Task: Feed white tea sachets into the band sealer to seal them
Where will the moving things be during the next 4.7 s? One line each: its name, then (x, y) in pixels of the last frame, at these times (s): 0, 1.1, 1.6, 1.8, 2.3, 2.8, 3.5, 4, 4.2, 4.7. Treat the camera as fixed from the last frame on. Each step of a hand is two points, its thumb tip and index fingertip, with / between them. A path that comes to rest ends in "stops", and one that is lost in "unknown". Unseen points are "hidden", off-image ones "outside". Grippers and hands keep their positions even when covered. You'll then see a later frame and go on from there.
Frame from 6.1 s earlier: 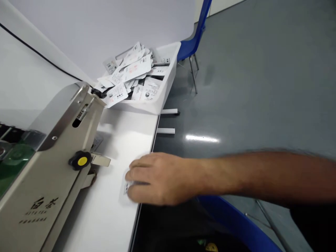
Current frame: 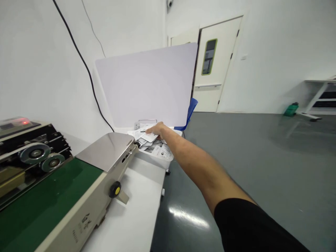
stack of white tea sachets: hidden (169, 123) (173, 120) (154, 153) hidden hidden outside hidden hidden hidden

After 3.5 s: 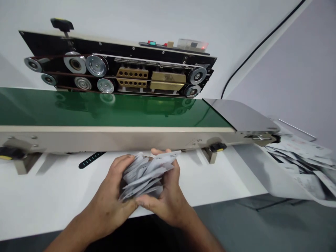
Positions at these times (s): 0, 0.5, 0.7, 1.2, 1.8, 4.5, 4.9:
stack of white tea sachets: (146, 176) (145, 188) (144, 182) (137, 173) (135, 175) hidden (146, 183)
white tea sachet with red print: hidden hidden hidden hidden (151, 167) (198, 93) (191, 88)
left hand: (138, 192)/(130, 158) (143, 204)/(132, 165) (140, 197)/(126, 157) (147, 186)/(132, 157) (137, 169)/(127, 160) unknown
right hand: (138, 201)/(165, 154) (145, 211)/(164, 157) (149, 201)/(169, 153) (143, 192)/(152, 152) (154, 163)/(152, 164) (205, 86)/(209, 86) (156, 186)/(169, 145)

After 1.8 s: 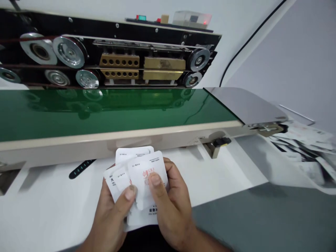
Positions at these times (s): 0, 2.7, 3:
stack of white tea sachets: (131, 185) hidden (145, 191)
white tea sachet with red print: (149, 178) (198, 81) (195, 75)
right hand: (153, 173)/(151, 170) (207, 72)/(212, 71) (156, 205)/(169, 154)

